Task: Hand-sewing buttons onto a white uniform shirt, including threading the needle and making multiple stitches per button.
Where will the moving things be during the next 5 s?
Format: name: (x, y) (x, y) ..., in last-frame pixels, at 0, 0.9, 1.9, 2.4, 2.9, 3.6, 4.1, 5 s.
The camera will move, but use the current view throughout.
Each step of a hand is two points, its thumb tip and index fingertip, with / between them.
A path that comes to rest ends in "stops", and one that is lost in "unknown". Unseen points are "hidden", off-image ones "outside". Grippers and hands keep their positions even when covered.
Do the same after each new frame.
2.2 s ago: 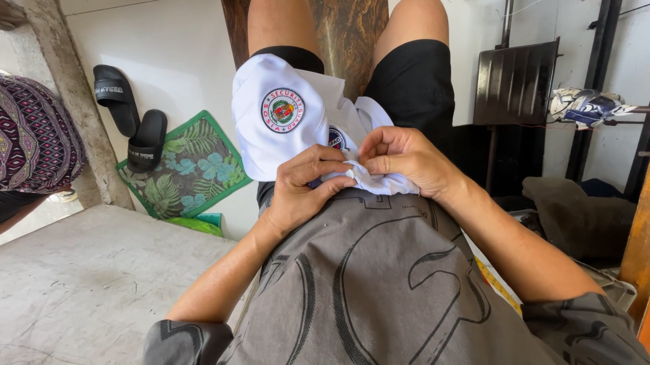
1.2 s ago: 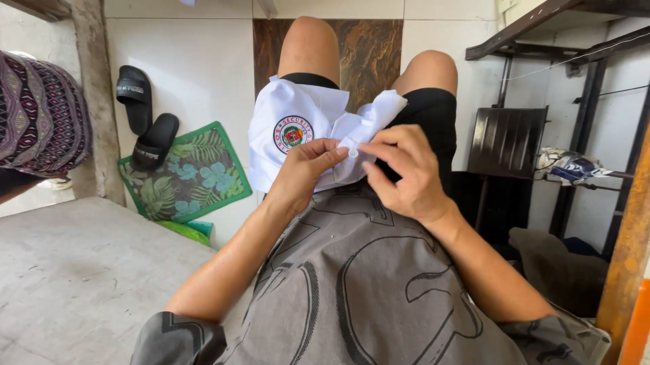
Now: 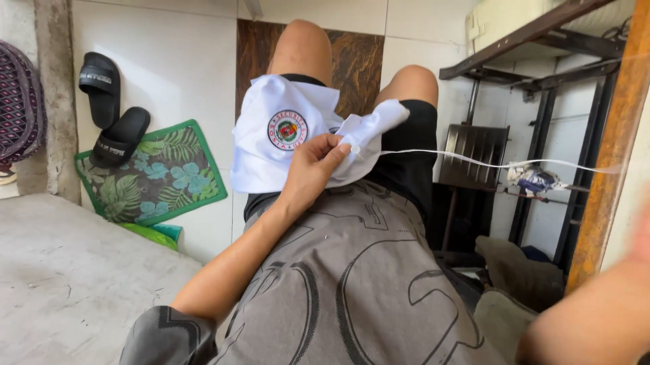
white uniform shirt with patches: (305, 130) (312, 136) (314, 135) (314, 138) (333, 142) (335, 151) (330, 153) (321, 153)
sewing needle with white thread: hidden (367, 171) (362, 169) (371, 197) (384, 175) (554, 114) (491, 135) (370, 176)
left hand: (349, 148)/(349, 149) (358, 169)/(354, 159) (359, 169)/(360, 164) (365, 186)/(365, 186) (379, 174)/(391, 172) (381, 186)/(374, 202) (374, 188)/(371, 201) (366, 214)/(371, 201)

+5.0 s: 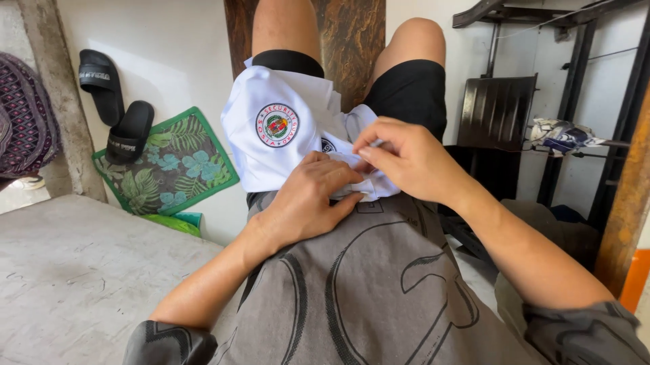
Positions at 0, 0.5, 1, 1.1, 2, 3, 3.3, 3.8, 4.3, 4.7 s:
white uniform shirt with patches: (305, 134) (318, 137) (318, 135) (317, 135) (313, 135) (305, 135) (302, 132) (294, 122) (293, 110) (285, 115)
sewing needle with white thread: (362, 154) (367, 198) (365, 204) (365, 203) (364, 195) (363, 191) (357, 184) (359, 161) (347, 129) (438, 135)
left hand: (361, 196)/(365, 181) (341, 210)/(350, 210) (342, 217)/(351, 217) (342, 217)/(351, 217) (347, 185)/(352, 184) (351, 199)/(358, 187) (347, 192)/(355, 163) (348, 163)/(341, 147) (347, 123)/(349, 130) (338, 119)/(341, 125)
right hand: (365, 152)/(355, 153) (383, 193)/(372, 197) (385, 198)/(375, 211) (384, 198)/(374, 211) (367, 195)/(365, 197) (364, 191)/(359, 193) (357, 199)/(347, 174) (382, 139)/(376, 111) (354, 135)/(350, 131) (456, 138)/(444, 137)

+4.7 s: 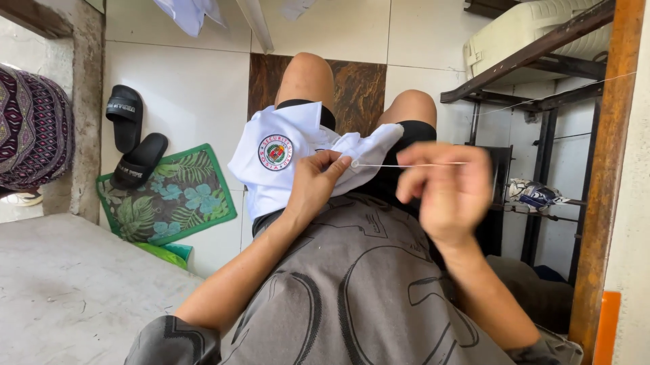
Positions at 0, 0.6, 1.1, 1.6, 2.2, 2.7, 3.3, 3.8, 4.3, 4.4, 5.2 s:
white uniform shirt with patches: (303, 150) (304, 150) (305, 149) (304, 151) (305, 150) (307, 151) (312, 149) (312, 159) (310, 159) (308, 164) (319, 162)
sewing needle with white thread: (432, 164) (498, 182) (361, 165) (364, 174) (356, 173) (367, 201) (356, 177) (524, 113) (523, 115) (463, 121) (357, 209)
left hand: (347, 157)/(348, 163) (345, 157)/(348, 163) (352, 167)/(351, 164) (351, 167)/(352, 162) (356, 176)/(353, 166) (353, 190)/(354, 188) (353, 179)/(357, 174) (358, 197)/(359, 201) (361, 206)/(361, 196) (360, 216)/(359, 201) (342, 224)/(350, 226)
right hand: (445, 166)/(436, 167) (507, 164)/(515, 151) (373, 167)/(366, 164) (375, 174)/(367, 172) (368, 176)/(364, 175) (360, 170)/(360, 163) (363, 184)/(356, 186) (566, 73)/(562, 99) (546, 83)/(550, 71) (479, 101)/(480, 81) (369, 207)/(360, 210)

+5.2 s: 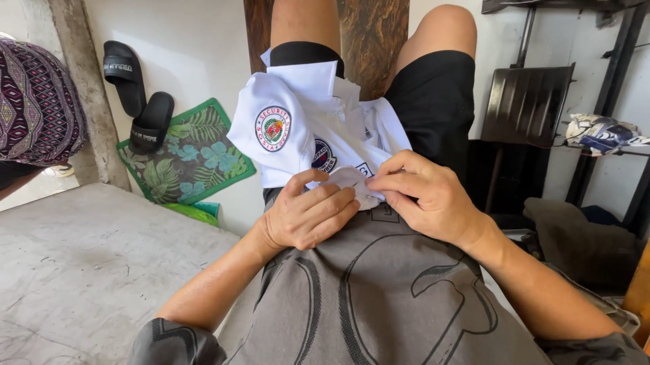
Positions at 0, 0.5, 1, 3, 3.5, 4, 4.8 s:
white uniform shirt with patches: (313, 132) (318, 132) (311, 133) (296, 123) (301, 128) (302, 120) (293, 117)
sewing needle with white thread: (366, 186) (366, 185) (365, 181) (583, 248) (370, 157) (373, 159) (420, 130)
left hand: (346, 211)/(358, 207) (344, 214)/(361, 208) (350, 177)/(353, 177) (345, 143)/(347, 123) (337, 161)/(355, 147) (320, 126)/(321, 120) (340, 129)/(338, 133)
right hand: (381, 181)/(369, 187) (387, 182)/(373, 191) (366, 177)/(367, 183) outside (378, 152)/(374, 149) (379, 151)/(377, 154) (441, 125)/(425, 115)

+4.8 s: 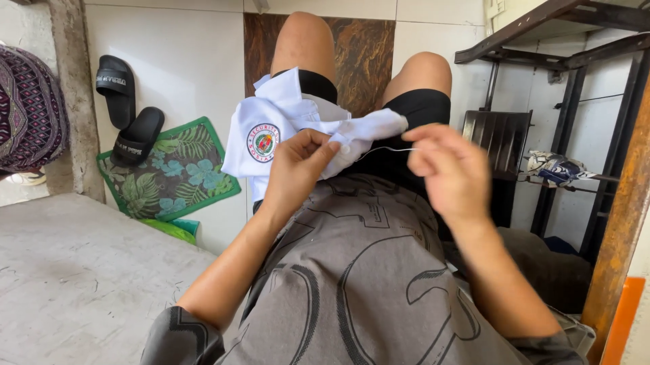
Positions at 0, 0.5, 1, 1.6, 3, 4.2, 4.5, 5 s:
sewing needle with white thread: (408, 150) hidden hidden (352, 154) (355, 155) (353, 163) (354, 157) (361, 144)
left hand: (338, 147)/(335, 151) (329, 141)/(330, 146) (337, 148)/(336, 146) (347, 153)/(350, 138) (349, 155)/(343, 148) (346, 159)/(346, 156) (349, 162)/(351, 160) (359, 162)/(360, 151)

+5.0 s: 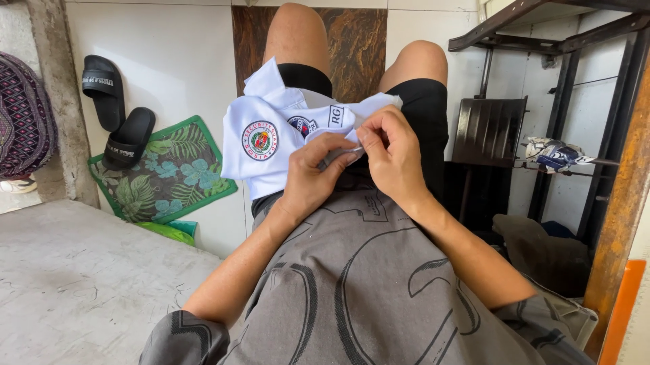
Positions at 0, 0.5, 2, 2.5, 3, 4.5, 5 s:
white uniform shirt with patches: (295, 127) (295, 126) (301, 128) (302, 127) (395, 115) (301, 86) (312, 81)
sewing needle with white thread: (359, 137) (559, 108) (368, 153) (375, 146) hidden (290, 103) (300, 101)
left hand: (357, 155)/(357, 144) (351, 155)/(345, 139) (359, 151)/(350, 141) (375, 148)/(361, 129) outside (284, 110)/(287, 105) (284, 98)/(286, 86)
right hand: (364, 122)/(364, 131) (607, 110)/(609, 102) (370, 161)/(379, 172) (380, 153)/(378, 160) (600, 216)/(585, 196) (293, 93)/(288, 100) (309, 105)/(304, 111)

